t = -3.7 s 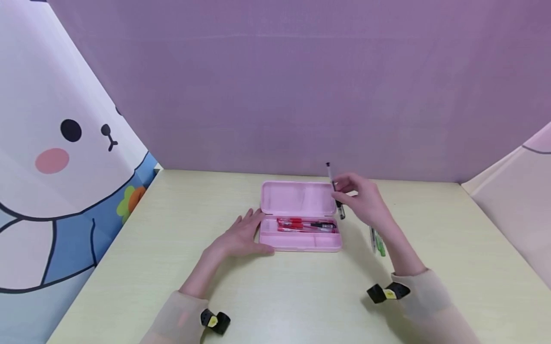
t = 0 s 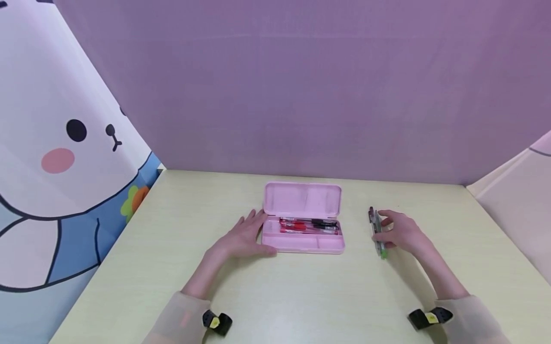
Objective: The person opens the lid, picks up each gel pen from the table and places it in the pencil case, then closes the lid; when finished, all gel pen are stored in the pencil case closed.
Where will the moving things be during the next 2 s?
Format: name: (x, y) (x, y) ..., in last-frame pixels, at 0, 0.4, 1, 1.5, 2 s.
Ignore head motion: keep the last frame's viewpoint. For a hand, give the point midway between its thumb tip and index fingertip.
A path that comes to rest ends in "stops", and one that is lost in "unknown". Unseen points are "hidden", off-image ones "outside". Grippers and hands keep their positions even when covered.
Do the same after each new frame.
green-capped gel pen: (381, 235) (380, 234) (372, 204) (329, 191) (308, 212)
right hand: (376, 226) (378, 225) (368, 197) (326, 192) (305, 216)

